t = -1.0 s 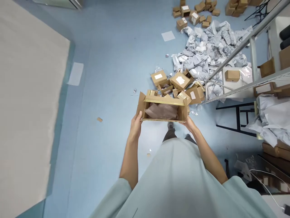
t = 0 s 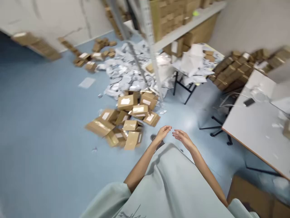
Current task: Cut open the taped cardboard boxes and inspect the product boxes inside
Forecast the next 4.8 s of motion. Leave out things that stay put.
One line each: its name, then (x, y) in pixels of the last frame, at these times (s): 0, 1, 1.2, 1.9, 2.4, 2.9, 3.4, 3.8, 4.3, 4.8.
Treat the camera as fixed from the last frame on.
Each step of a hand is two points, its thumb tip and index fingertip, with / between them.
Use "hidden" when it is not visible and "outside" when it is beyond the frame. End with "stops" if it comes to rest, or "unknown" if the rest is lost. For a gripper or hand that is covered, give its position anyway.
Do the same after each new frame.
small taped cardboard box: hidden outside outside outside outside outside outside (281, 139) outside (286, 145)
left hand: (173, 128)/(172, 128) outside/(282, 153) outside outside outside outside (273, 128)/(267, 126) (262, 131)/(257, 129) (271, 138)/(267, 134) (263, 134)/(259, 137)
right hand: (177, 132)/(174, 131) outside outside outside outside outside (285, 151)/outside (276, 154)/(275, 141) (281, 156)/(287, 147) (287, 155)/(280, 149)

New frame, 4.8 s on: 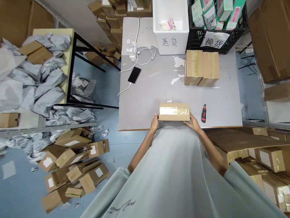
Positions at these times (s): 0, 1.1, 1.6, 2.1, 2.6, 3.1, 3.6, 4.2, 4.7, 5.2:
small taped cardboard box: (174, 112) (177, 108) (178, 108) (177, 108) (177, 106) (176, 108) (177, 107) (174, 109) (174, 108) (182, 106)
left hand: (156, 112)/(162, 114) (161, 114)/(164, 115) (158, 108)/(163, 108) (158, 110)/(162, 111) (157, 110)/(164, 110) (158, 113)/(164, 113) (159, 113)/(165, 115) (154, 107)/(161, 107) (154, 110)/(160, 110) (161, 107)/(165, 109)
right hand: (183, 120)/(185, 112) (188, 119)/(186, 114) (192, 109)/(190, 104) (194, 110)/(192, 108) (189, 116)/(187, 111) (188, 113)/(187, 109) (189, 117)/(186, 114) (188, 113)/(187, 106) (182, 116)/(182, 107) (195, 111)/(195, 106)

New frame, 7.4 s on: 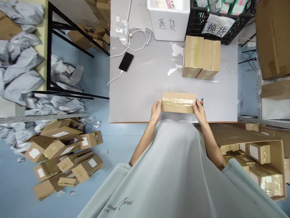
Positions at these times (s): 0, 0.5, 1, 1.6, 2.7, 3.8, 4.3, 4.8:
small taped cardboard box: (179, 102) (168, 101) (182, 100) (169, 103) (183, 104) (167, 103) (165, 107) (163, 107)
left hand: (161, 99)/(164, 102) (152, 99)/(155, 101) (169, 98)/(169, 99) (157, 102)/(156, 100) (168, 104)/(169, 104) (153, 102)/(153, 100) (155, 94)/(152, 88) (185, 69)/(178, 64)
right hand: (193, 102)/(192, 95) (179, 104)/(180, 97) (198, 100)/(197, 97) (180, 104)/(175, 101) unknown

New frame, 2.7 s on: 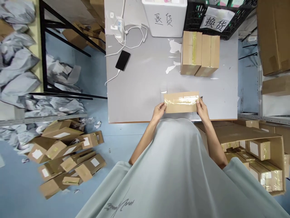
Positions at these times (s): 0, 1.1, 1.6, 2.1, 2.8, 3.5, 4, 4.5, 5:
small taped cardboard box: (182, 102) (166, 102) (164, 106) (162, 107) (162, 107) (169, 105) (172, 103) (177, 103) (181, 103)
bunch of taped cardboard boxes: (200, 54) (200, 54) (200, 54) (199, 56) (212, 61) (213, 56) stops
red and black utility knife: (201, 105) (201, 105) (201, 105) (201, 105) (201, 105) (201, 104) (198, 104) (173, 101) (155, 102)
left hand: (167, 103)/(168, 103) (151, 101)/(152, 100) (153, 93)/(150, 87) (184, 67)/(176, 62) (196, 70)/(193, 67) (164, 100)/(157, 89) (165, 105)/(155, 93) (170, 106)/(164, 94) (167, 111)/(164, 96)

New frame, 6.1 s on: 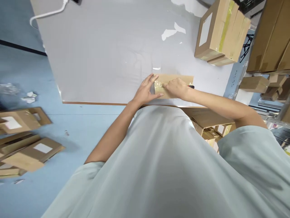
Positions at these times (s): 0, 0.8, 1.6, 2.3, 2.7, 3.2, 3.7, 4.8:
small taped cardboard box: (173, 86) (170, 84) (170, 86) (168, 85) (162, 86) (160, 85) (167, 87) (170, 88)
red and black utility knife: (179, 87) (201, 88) (211, 92) (203, 90) (207, 93) (195, 93) (183, 98) (147, 94)
left hand: (164, 97)/(158, 76) (171, 78)/(160, 70) (171, 81)/(163, 73) (171, 79)/(163, 71) (161, 77)/(153, 71) (141, 77)/(139, 72) (148, 70)/(150, 69) (153, 77)/(154, 75)
right hand: (169, 87)/(165, 86) (181, 86)/(182, 88) (191, 91)/(190, 90) (192, 89)/(189, 89) (199, 91)/(192, 93) (189, 89)/(182, 88) (181, 94)/(179, 93) (154, 94)/(155, 86)

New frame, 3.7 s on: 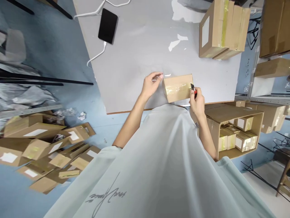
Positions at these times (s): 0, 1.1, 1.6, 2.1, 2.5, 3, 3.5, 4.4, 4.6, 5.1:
red and black utility knife: (194, 91) (171, 93) (166, 89) (166, 91) (167, 93) (169, 97) (173, 103) (196, 89) (196, 88) (194, 86)
left hand: (162, 76)/(163, 75) (167, 81)/(167, 79) (167, 81)/(167, 79) (166, 82)/(167, 80) (165, 84)/(169, 83) (166, 85)/(169, 84) (166, 83)/(168, 82) (193, 87)/(191, 85) stops
right hand: (192, 90)/(190, 90) (170, 94)/(169, 87) (169, 96)/(169, 87) (167, 97)/(167, 91) (173, 101)/(170, 98) (175, 104)/(172, 99) (179, 112)/(175, 104) (199, 91)/(194, 84) (198, 90)/(194, 83) (196, 90)/(195, 83)

